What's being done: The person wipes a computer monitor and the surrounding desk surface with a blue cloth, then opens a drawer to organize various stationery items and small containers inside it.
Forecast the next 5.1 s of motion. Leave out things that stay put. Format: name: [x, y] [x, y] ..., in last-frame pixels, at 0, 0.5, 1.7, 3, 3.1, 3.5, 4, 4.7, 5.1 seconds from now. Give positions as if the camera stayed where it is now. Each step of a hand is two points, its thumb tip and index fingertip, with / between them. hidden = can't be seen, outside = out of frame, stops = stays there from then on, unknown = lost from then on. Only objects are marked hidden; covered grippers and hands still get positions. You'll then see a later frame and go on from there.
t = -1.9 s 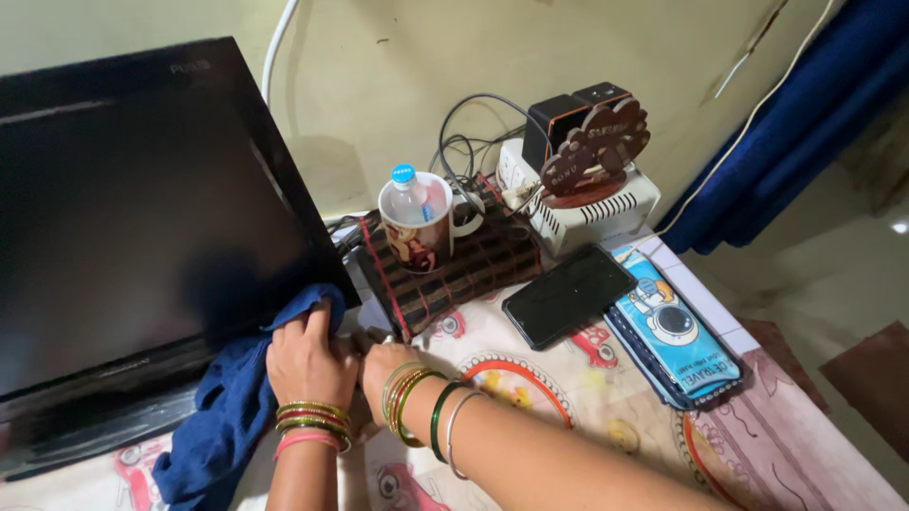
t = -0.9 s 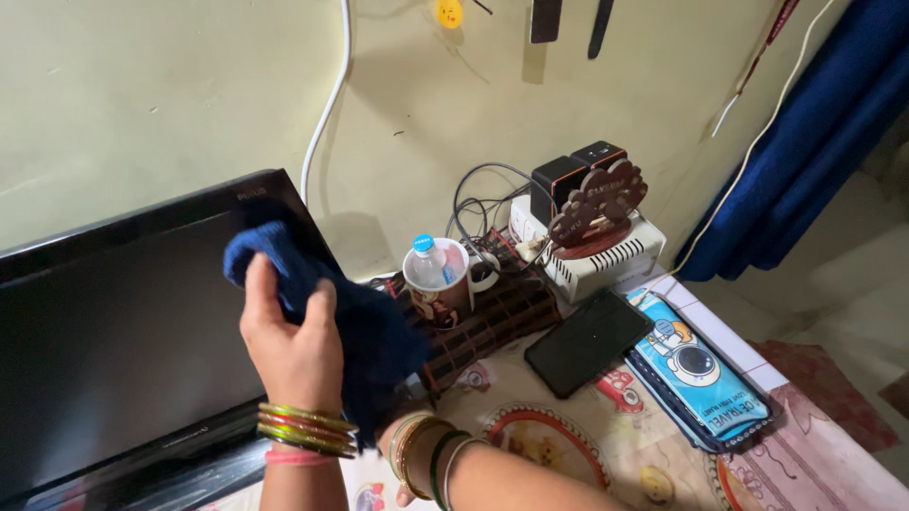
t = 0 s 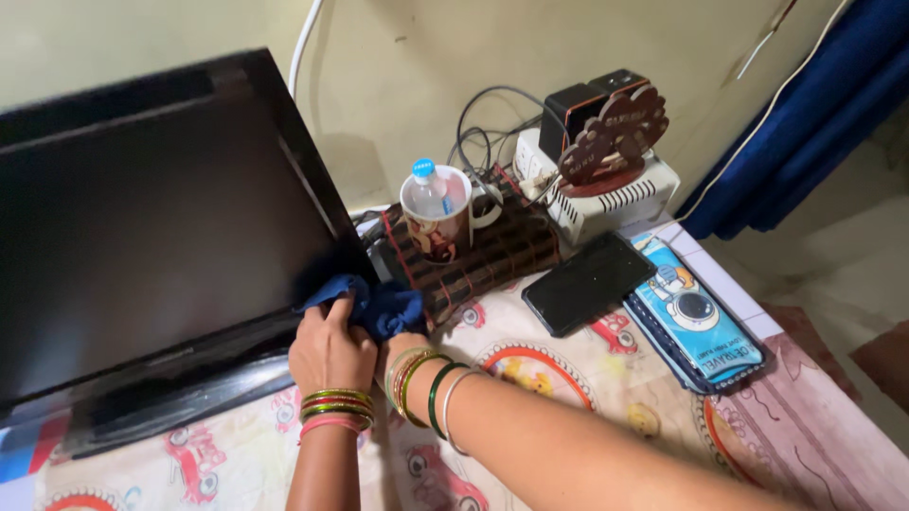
blue cloth: [372, 307] [269, 373] [224, 462] [163, 473] [160, 481] [188, 486] [185, 491] outside outside
left hand: [354, 327]/[351, 290] [195, 393]/[169, 369] [358, 328]/[327, 312] [220, 388]/[207, 369] [217, 386]/[197, 370] [198, 385]/[169, 373] [145, 387]/[106, 386] [237, 415]/[173, 429] [288, 421]/[262, 398]
right hand: [390, 410]/[387, 375] [410, 420]/[383, 338] [385, 380]/[367, 324] [324, 395]/[310, 351] [294, 406]/[283, 362] [337, 455]/[281, 372] [353, 439]/[297, 368] [341, 447]/[286, 370] [297, 409]/[282, 365]

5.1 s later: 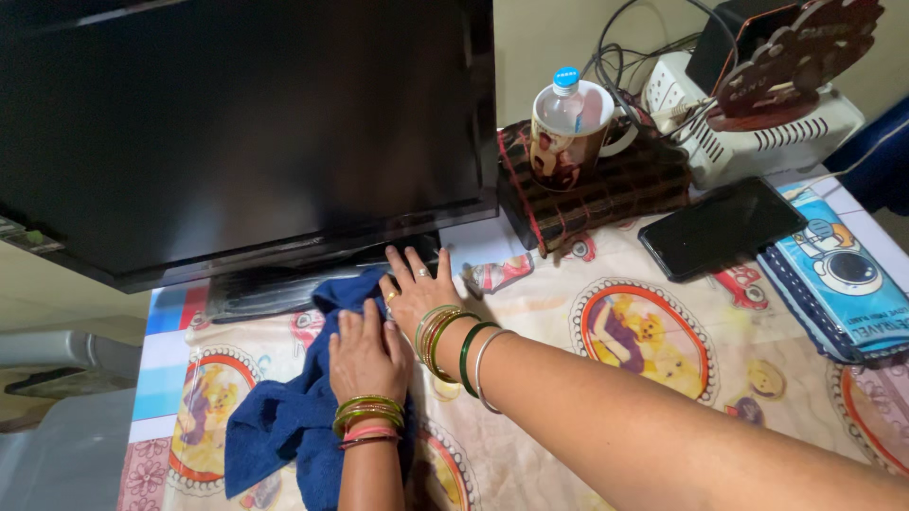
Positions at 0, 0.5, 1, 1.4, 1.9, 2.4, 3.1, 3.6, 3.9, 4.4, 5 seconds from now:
blue cloth: [305, 405] [306, 415] [302, 405] [318, 375] [348, 366] [336, 374] [322, 373] [323, 354] [356, 325] [318, 344] [337, 355]
left hand: [389, 323]/[365, 298] [363, 327]/[354, 311] [351, 331]/[341, 312] [291, 359]/[277, 346] [258, 335]/[265, 313] [268, 325]/[243, 328] [311, 321]/[328, 331] [346, 302]/[330, 299] [325, 308]/[305, 302] [400, 281]/[359, 270] [271, 318]/[243, 316]
right hand: [397, 314]/[385, 271] [357, 324]/[347, 292] [226, 112]/[120, 28] [226, 59]/outside [244, 65]/[153, 2] [238, 71]/[155, 10] [223, 76]/[137, 12] [205, 79]/outside [202, 76]/outside [212, 86]/outside [227, 94]/[134, 11]

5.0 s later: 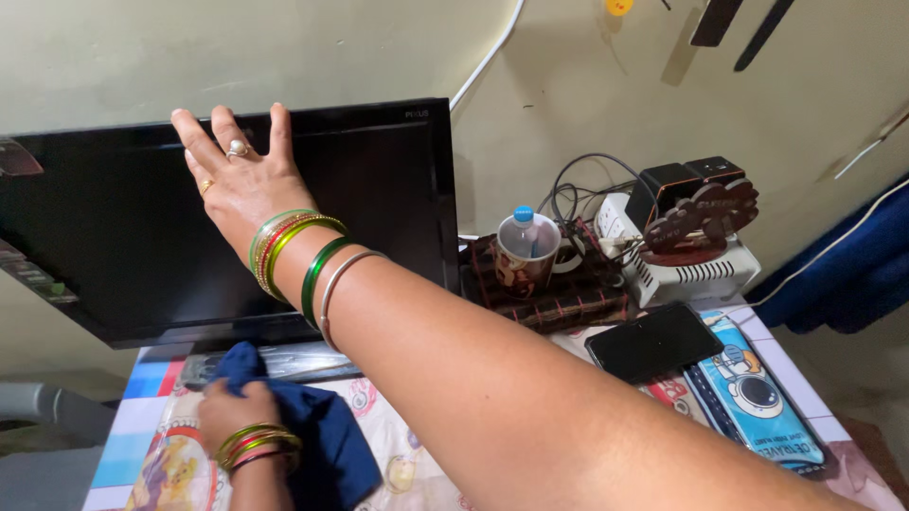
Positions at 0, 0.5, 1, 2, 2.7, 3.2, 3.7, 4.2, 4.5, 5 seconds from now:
blue cloth: [305, 426] [299, 403] [278, 415] [284, 401] [246, 389] [223, 399] [254, 380] [236, 388] [257, 386] [226, 341]
left hand: [249, 385]/[222, 381] [284, 369]/[253, 366] [206, 415]/[186, 423] [238, 354]/[228, 359] [140, 361]/[126, 352] [262, 332]/[245, 331] [171, 333]/[160, 330] [242, 339]/[239, 347] [166, 350]/[165, 352] [263, 293]/[239, 274]
right hand: [255, 206]/[196, 143] [259, 194]/[206, 133] [265, 196]/[211, 144] [264, 193]/[221, 148] stops

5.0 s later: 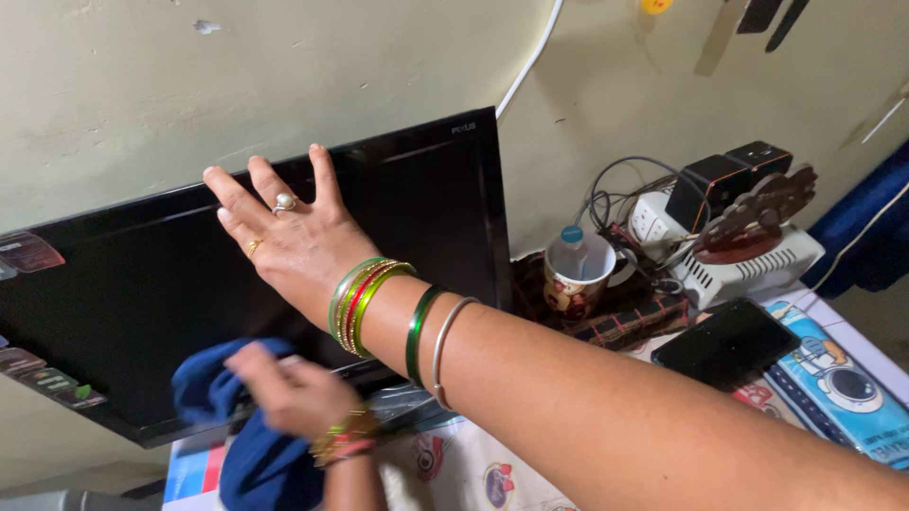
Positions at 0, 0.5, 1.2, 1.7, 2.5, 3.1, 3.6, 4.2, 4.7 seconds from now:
blue cloth: [253, 426] [255, 412] [399, 402] [327, 445] [439, 475] [362, 427] [409, 407] [418, 427] [389, 462]
left hand: [287, 363]/[257, 345] [185, 393]/[127, 387] [430, 345]/[398, 366] [255, 422]/[210, 444] [391, 410]/[383, 409] [373, 365]/[344, 365] [365, 357]/[323, 370] [365, 330]/[324, 356] [328, 459]/[335, 418]
right hand: [276, 254]/[227, 207] [273, 249]/[223, 204] [294, 243]/[231, 203] [287, 245]/[230, 206] [262, 278]/[202, 225] [421, 199]/[544, 79] [428, 230]/[485, 185] [433, 258]/[493, 197] [442, 259]/[530, 152]

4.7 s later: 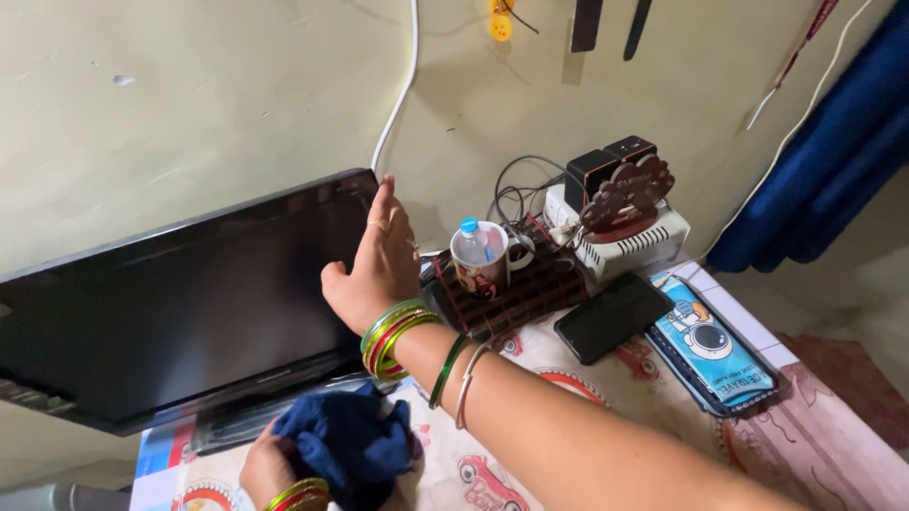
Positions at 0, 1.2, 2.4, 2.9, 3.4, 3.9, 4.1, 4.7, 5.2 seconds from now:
blue cloth: [345, 440] [278, 441] [393, 437] [501, 404] [316, 458] [377, 467] [300, 501] [317, 418] [233, 456]
left hand: [289, 441]/[296, 407] [212, 419]/[190, 426] [365, 410]/[347, 397] [505, 416]/[503, 374] [312, 450]/[298, 430] [383, 494]/[377, 446] outside/[290, 483] [320, 437]/[321, 393] [217, 489]/[229, 453]
right hand: [340, 263]/[397, 174] [327, 263]/[291, 177] [474, 412]/[450, 361] [532, 456]/[514, 391] [511, 472]/[507, 374] [432, 504]/[399, 420] [442, 495]/[408, 421] [345, 461]/[345, 415] [334, 455]/[347, 402]

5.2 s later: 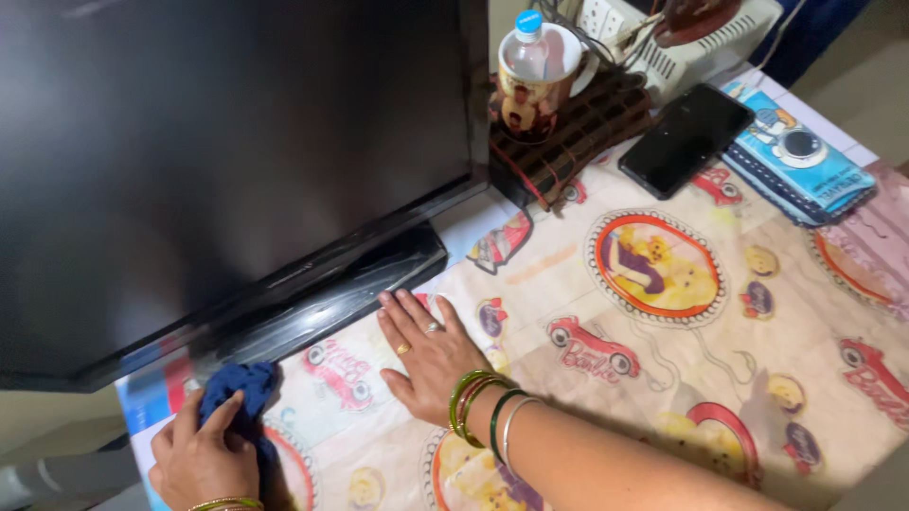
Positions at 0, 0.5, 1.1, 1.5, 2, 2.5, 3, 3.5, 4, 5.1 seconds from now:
blue cloth: [241, 405] [317, 329] [137, 415] [315, 392] [114, 450] [356, 289] [151, 403] [190, 383] [143, 410] [125, 402]
left hand: [231, 446]/[236, 402] [320, 370]/[319, 323] [158, 440]/[126, 408] [338, 409]/[315, 374] [165, 482]/[128, 440] [381, 298]/[368, 258] [164, 423]/[142, 395] [217, 412]/[177, 381] [200, 376]/[176, 355] [198, 357]/[183, 348]
right hand: [387, 376]/[387, 312] [400, 375]/[393, 317] [385, 377]/[386, 311] [384, 378]/[385, 311] [388, 374]/[388, 308] [410, 390]/[418, 346] [390, 375]/[390, 311] stops

